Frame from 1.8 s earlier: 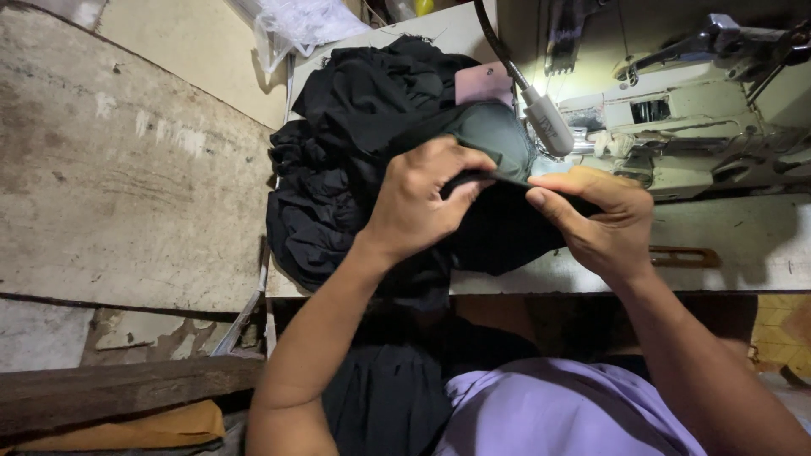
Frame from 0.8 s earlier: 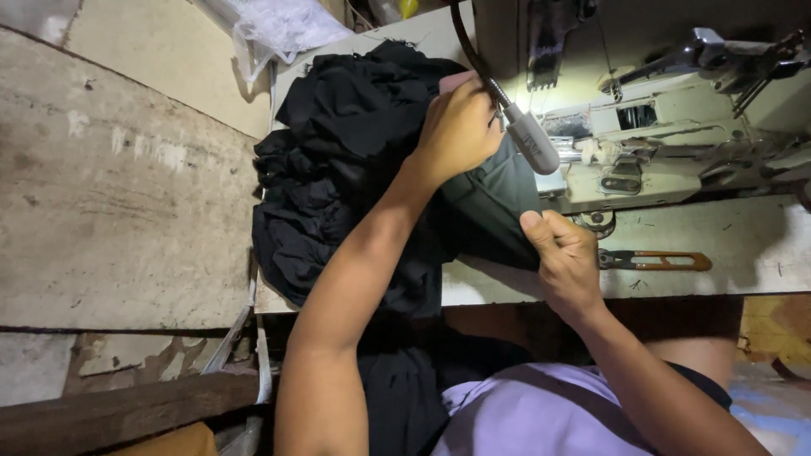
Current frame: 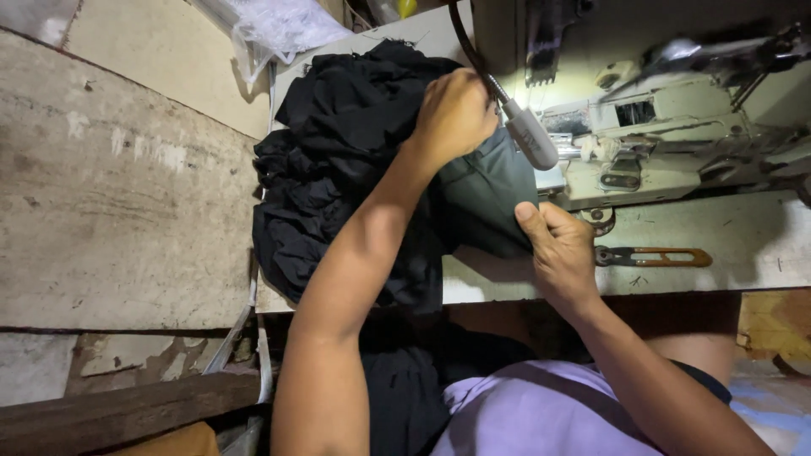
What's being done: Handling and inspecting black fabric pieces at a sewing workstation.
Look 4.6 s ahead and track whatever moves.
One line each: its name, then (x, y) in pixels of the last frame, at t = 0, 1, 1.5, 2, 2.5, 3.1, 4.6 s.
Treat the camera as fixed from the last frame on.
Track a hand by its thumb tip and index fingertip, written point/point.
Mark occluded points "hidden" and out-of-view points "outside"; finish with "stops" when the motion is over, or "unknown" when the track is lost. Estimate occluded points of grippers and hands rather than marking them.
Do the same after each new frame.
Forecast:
black fabric garment: (479, 196) (445, 201) (435, 203) (449, 223) (457, 223) (485, 208) (447, 194)
left hand: (487, 103)/(482, 101) (416, 289)/(424, 286) (429, 300)/(431, 296) (480, 329)/(466, 334) (501, 340)/(489, 337) (494, 199)/(502, 181) (443, 254)/(448, 248)
right hand: (522, 207)/(554, 245) (492, 242)/(485, 223) (475, 246)/(466, 239) (518, 228)/(501, 229) (530, 224)/(525, 215) (545, 224)/(523, 218) (519, 234)/(502, 237)

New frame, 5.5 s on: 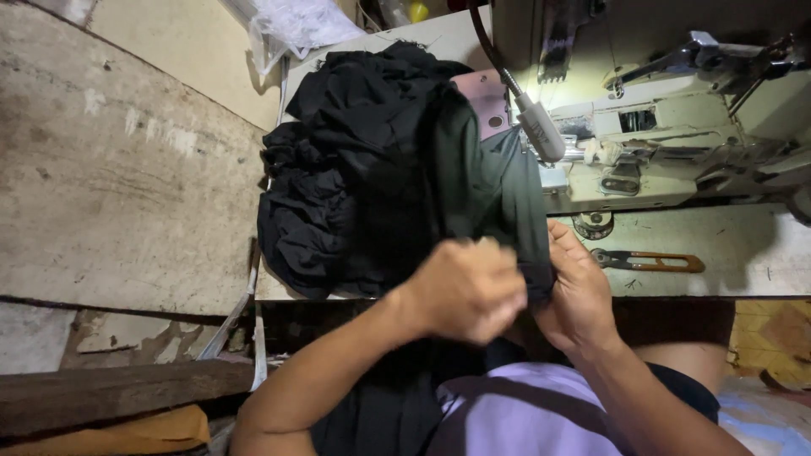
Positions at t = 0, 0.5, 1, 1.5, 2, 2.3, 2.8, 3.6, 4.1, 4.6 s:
black fabric garment: (479, 196) (491, 205) (487, 197) (439, 200) (448, 195) (463, 206) (475, 203) (487, 215) (487, 212) (473, 188)
left hand: (519, 298)/(508, 287) (496, 183)/(499, 152) (489, 153)/(500, 143) (385, 197)/(386, 191) (425, 244)/(433, 231) (479, 297)/(476, 293) (504, 287)/(506, 278) (508, 220)/(522, 193) (502, 182)/(520, 158) (456, 217)/(437, 215)
right hand: (547, 234)/(538, 232) (541, 254)/(533, 276) (534, 204)/(524, 225) (516, 209)/(508, 201) (457, 257)/(448, 251) (527, 213)/(503, 219) (545, 218)/(537, 209) (545, 241)/(532, 227) (535, 218)/(523, 222) (537, 207)/(528, 211)

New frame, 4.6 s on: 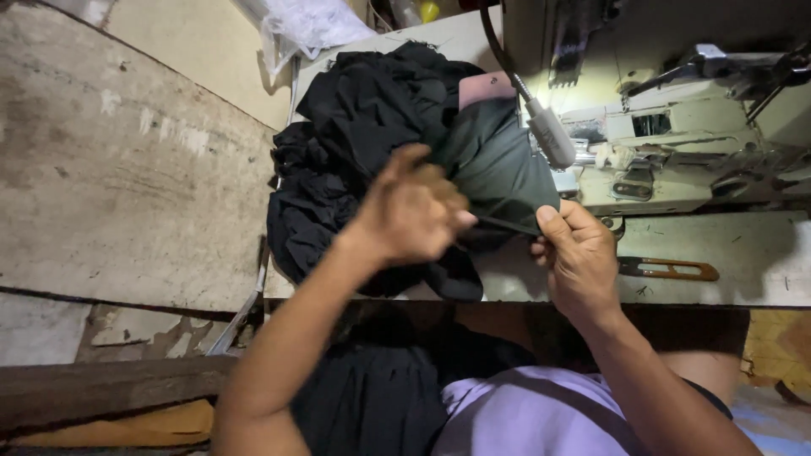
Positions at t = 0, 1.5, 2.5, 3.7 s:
black fabric garment: (482, 190) (502, 214) (450, 207) (502, 192)
left hand: (464, 219)/(445, 217) (514, 210)/(532, 177) (431, 190)/(434, 196) (499, 201)/(514, 205)
right hand: (545, 210)/(536, 214) (548, 236)/(532, 239) (564, 215)/(547, 214) (577, 303)/(570, 301)

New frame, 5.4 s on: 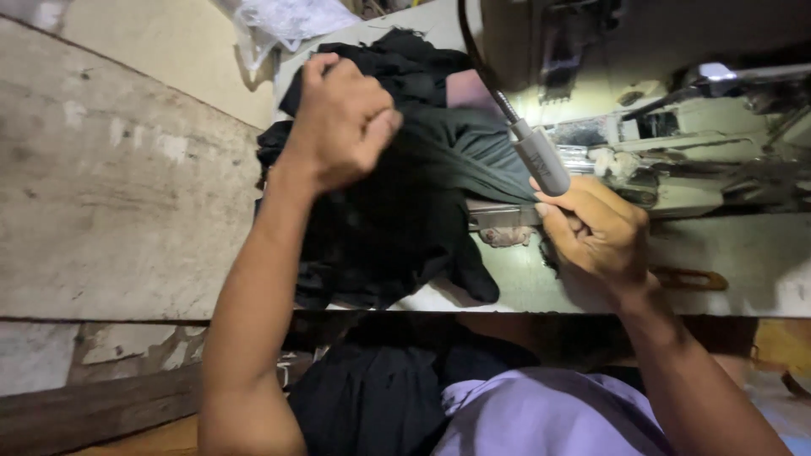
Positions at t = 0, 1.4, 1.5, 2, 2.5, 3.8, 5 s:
black fabric garment: (444, 190) (451, 225) (451, 231) (478, 222) (480, 229) (496, 231) (490, 235)
orange thread snips: (684, 279) (684, 279) (684, 279) (656, 280) (661, 275) (580, 223) hidden
left hand: (388, 123)/(380, 131) (509, 199)/(517, 183) (511, 199)/(526, 178) (523, 193)/(531, 186) (528, 196)/(536, 195) (546, 209)/(553, 195) (539, 217)/(550, 208)
right hand: (544, 199)/(539, 197) (561, 196)/(557, 208) (562, 196)/(557, 207) (636, 264)/(645, 245) (686, 279)/(682, 282) (580, 228)/(572, 228) (556, 244)/(557, 249)

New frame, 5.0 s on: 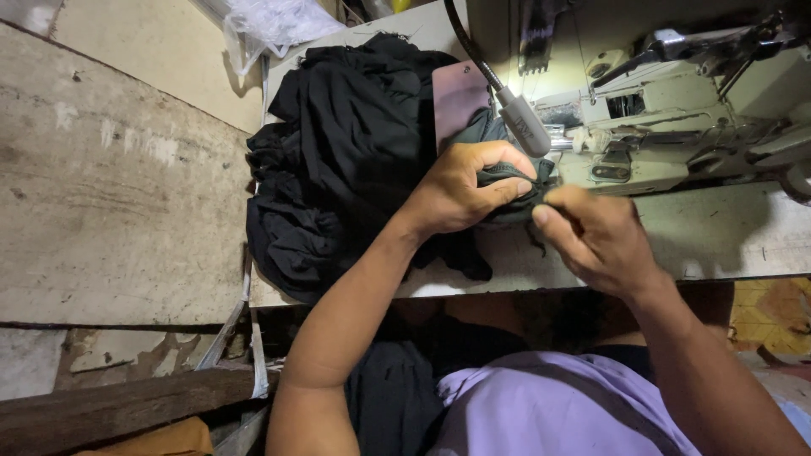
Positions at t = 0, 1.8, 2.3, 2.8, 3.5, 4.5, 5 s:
black fabric garment: (482, 203) (453, 203) (441, 196) (440, 194) (417, 217) (448, 221) (456, 220)
orange thread snips: hidden hidden hidden hidden (462, 182) (504, 183) (514, 186)
left hand: (526, 183)/(535, 174) (496, 117)/(487, 113) (490, 99)/(477, 99) (453, 125)/(463, 116) (438, 192)/(438, 179) (471, 187)/(473, 180) (470, 172)/(472, 160)

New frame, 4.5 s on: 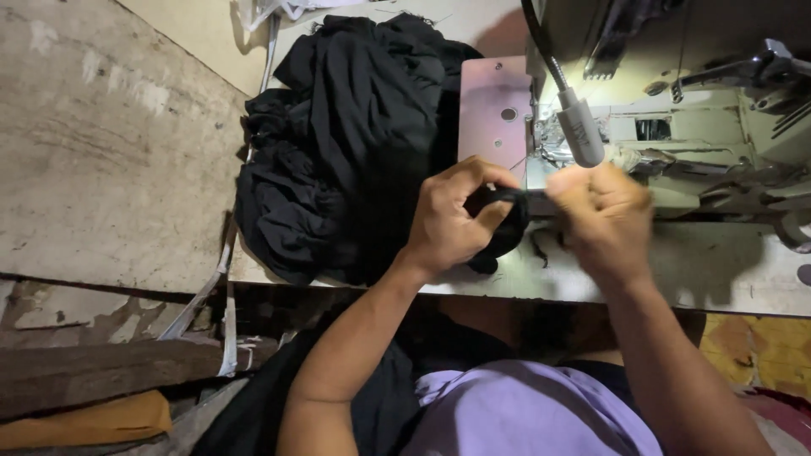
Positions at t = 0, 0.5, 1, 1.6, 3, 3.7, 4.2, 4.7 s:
black fabric garment: (482, 225) (483, 225) (479, 226) (428, 234) (466, 218) (455, 197) (457, 199) (498, 241)
orange thread snips: (541, 194) (547, 199) (531, 193) (637, 258) stops
left hand: (511, 194)/(517, 187) (505, 177)/(511, 165) (503, 177)/(509, 165) (516, 241)/(525, 238) (392, 183)/(378, 198) (388, 105)/(398, 96) (378, 93)/(390, 87) (567, 188)/(570, 184)
right hand: (549, 176)/(556, 192) (530, 202)/(526, 207) (533, 197)/(521, 210) (577, 264)/(597, 221) (604, 214)/(601, 202) (605, 186)/(609, 168) (575, 213)/(570, 187) (568, 222)/(572, 182)

